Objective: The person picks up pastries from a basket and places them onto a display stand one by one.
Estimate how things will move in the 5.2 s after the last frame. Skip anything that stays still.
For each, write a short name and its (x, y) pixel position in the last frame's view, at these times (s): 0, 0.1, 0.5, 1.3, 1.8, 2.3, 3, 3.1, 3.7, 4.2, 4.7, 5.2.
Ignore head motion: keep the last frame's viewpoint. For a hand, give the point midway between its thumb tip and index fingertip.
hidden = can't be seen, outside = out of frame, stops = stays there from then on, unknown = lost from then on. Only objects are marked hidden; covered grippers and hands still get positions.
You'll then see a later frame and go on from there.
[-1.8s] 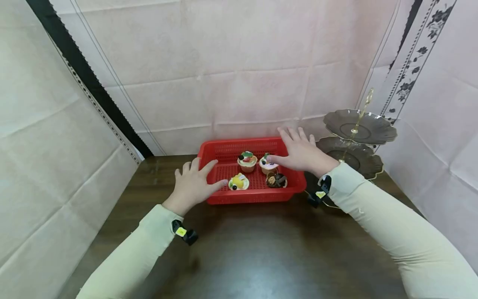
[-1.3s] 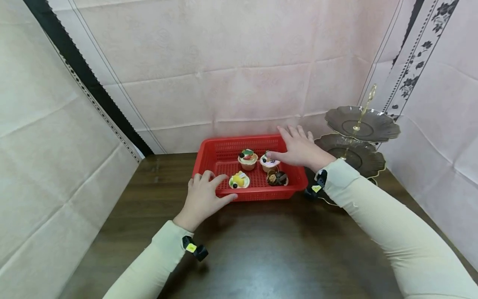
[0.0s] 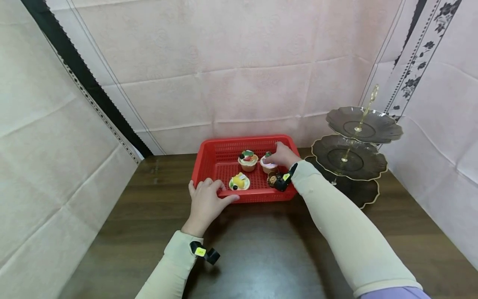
pink-frosted fruit cupcake: (267, 164) (268, 164) (267, 162) (265, 162) (268, 153) (275, 149) (308, 140) (317, 138) (367, 128) (391, 120) (386, 117) (381, 116)
right hand: (268, 152) (268, 154) (266, 162) (266, 166) (268, 157) (275, 148) (308, 140) (316, 137) (368, 127) (391, 117) (388, 116) (383, 111)

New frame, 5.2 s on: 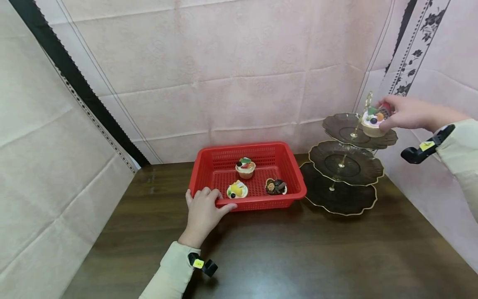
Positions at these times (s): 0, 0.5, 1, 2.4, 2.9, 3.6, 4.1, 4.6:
right hand: (376, 117) (373, 114) (371, 111) (355, 136) (310, 147) (261, 145) (249, 151) (246, 161)

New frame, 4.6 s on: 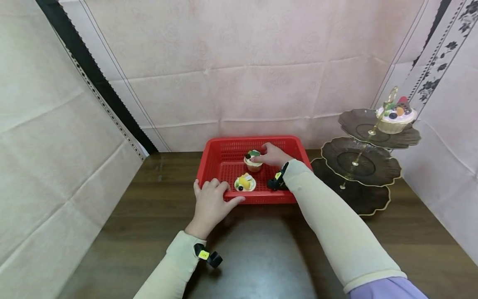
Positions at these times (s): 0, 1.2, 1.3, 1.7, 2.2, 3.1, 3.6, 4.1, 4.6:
cream cupcake with red fruit and green leaf: (253, 161) (253, 160) (253, 160) (252, 161) (252, 160) (252, 152) (266, 144) (280, 141) (295, 135)
right hand: (255, 154) (253, 162) (253, 162) (253, 163) (252, 162) (251, 154) (266, 144) (280, 140) (294, 135)

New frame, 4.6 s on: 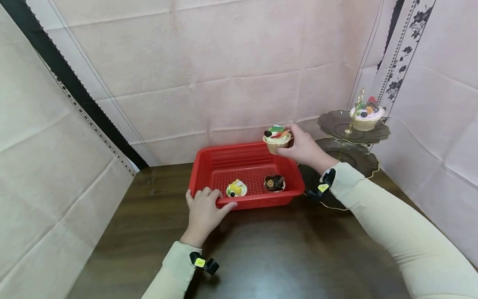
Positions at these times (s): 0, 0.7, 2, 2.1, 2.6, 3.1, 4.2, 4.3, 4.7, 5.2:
cream cupcake with red fruit and green leaf: (278, 139) (321, 119) (344, 122) stops
right hand: (278, 139) (321, 120) (346, 121) (347, 121) (347, 120) (350, 120) (346, 141) (339, 143) (311, 155) (278, 161)

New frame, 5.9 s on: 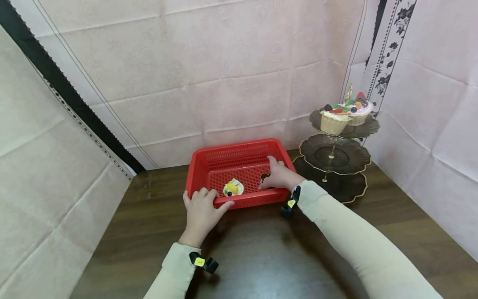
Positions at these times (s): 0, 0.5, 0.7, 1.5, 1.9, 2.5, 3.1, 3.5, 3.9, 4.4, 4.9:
chocolate-topped dessert cup: (265, 179) (263, 178) (261, 177) (260, 172) (263, 166) (270, 160) (300, 156) (315, 155) (327, 156) (340, 155) (347, 152)
right hand: (262, 171) (262, 176) (261, 178) (258, 174) (260, 165) (267, 159) (298, 154) (314, 154) (327, 155) (336, 152) (343, 150)

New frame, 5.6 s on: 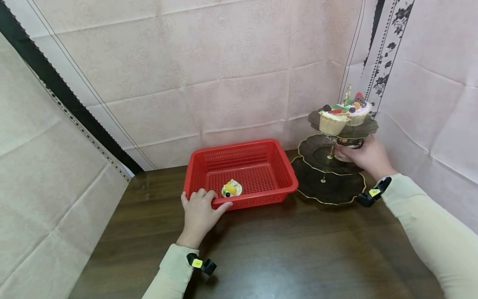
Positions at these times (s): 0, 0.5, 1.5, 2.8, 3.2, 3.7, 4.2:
right hand: (343, 139) (341, 135) (338, 135) (364, 142) (355, 155) (302, 164) (257, 164)

